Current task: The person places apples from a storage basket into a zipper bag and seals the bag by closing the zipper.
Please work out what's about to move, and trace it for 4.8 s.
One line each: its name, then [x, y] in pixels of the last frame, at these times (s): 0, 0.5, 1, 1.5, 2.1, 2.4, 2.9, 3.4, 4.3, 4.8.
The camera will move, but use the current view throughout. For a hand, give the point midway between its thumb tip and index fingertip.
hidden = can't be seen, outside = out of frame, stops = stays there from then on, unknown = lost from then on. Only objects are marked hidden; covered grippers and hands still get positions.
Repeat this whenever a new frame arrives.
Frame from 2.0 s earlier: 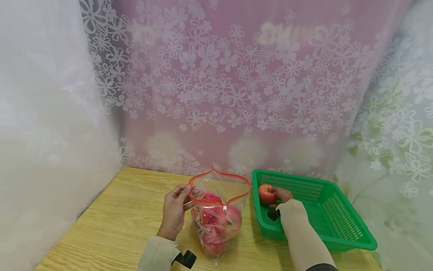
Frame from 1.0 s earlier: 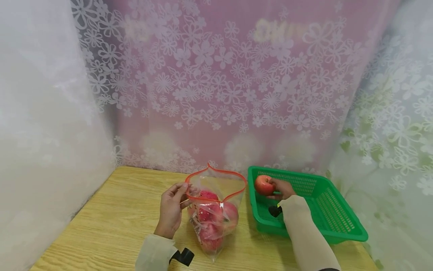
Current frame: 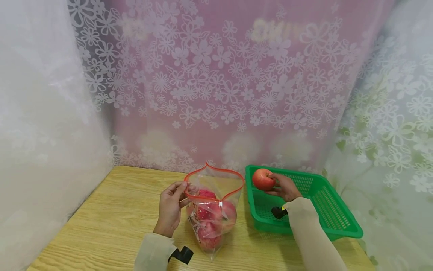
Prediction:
red apple: [263, 179] [263, 179] [261, 175] [258, 171] [255, 166] [251, 166] [239, 168] [232, 174] [225, 185] [209, 204]
right hand: [274, 175] [271, 174] [270, 170] [268, 164] [263, 159] [258, 158] [245, 159] [237, 164] [228, 173] [230, 172]

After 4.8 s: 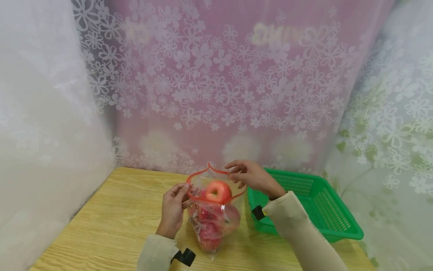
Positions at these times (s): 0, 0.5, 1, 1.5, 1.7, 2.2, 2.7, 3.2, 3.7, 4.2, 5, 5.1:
right hand: [230, 173] [236, 167] [238, 167] [240, 169] [241, 171] [245, 179] [247, 190] [237, 203] [227, 207] [224, 216] [229, 211] [230, 210]

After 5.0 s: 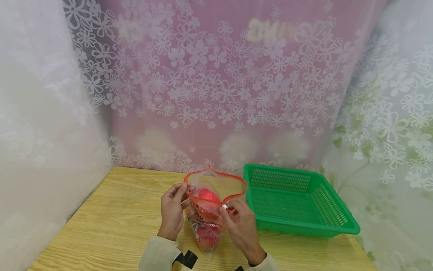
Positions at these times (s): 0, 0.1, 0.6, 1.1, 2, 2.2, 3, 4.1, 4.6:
clear printed zipper bag with red seal: [210, 209] [210, 209] [211, 208] [211, 209] [211, 215] [212, 218] [215, 219] [208, 200] [207, 192]
left hand: [192, 183] [192, 182] [193, 184] [190, 184] [192, 181] [195, 180] [193, 180] [176, 172] [176, 164]
right hand: [226, 209] [227, 209] [231, 204] [235, 206] [239, 209] [240, 210] [247, 201] [248, 173] [244, 163]

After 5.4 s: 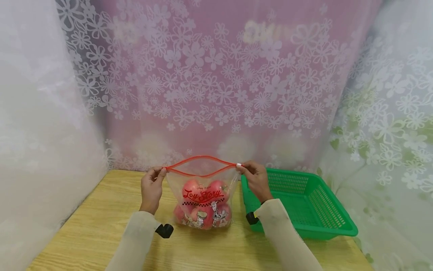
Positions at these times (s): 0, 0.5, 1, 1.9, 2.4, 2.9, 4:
clear printed zipper bag with red seal: [202, 195] [203, 196] [204, 196] [209, 201] [214, 203] [213, 203] [208, 200]
left hand: [171, 169] [174, 169] [175, 163] [238, 167] [242, 175] [243, 176] [200, 173]
right hand: [242, 168] [243, 170] [244, 172] [244, 173] [244, 173] [243, 174] [252, 173]

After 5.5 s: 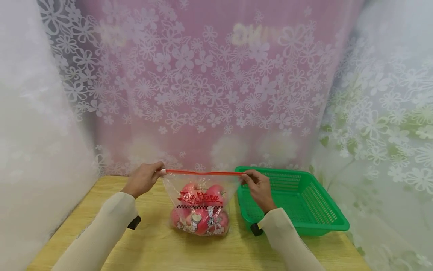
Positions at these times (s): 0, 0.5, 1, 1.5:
clear printed zipper bag with red seal: [200, 202] [195, 211] [191, 229] [189, 220]
left hand: [170, 174] [168, 175] [166, 184] [165, 179]
right hand: [246, 175] [245, 183] [236, 188] [231, 181]

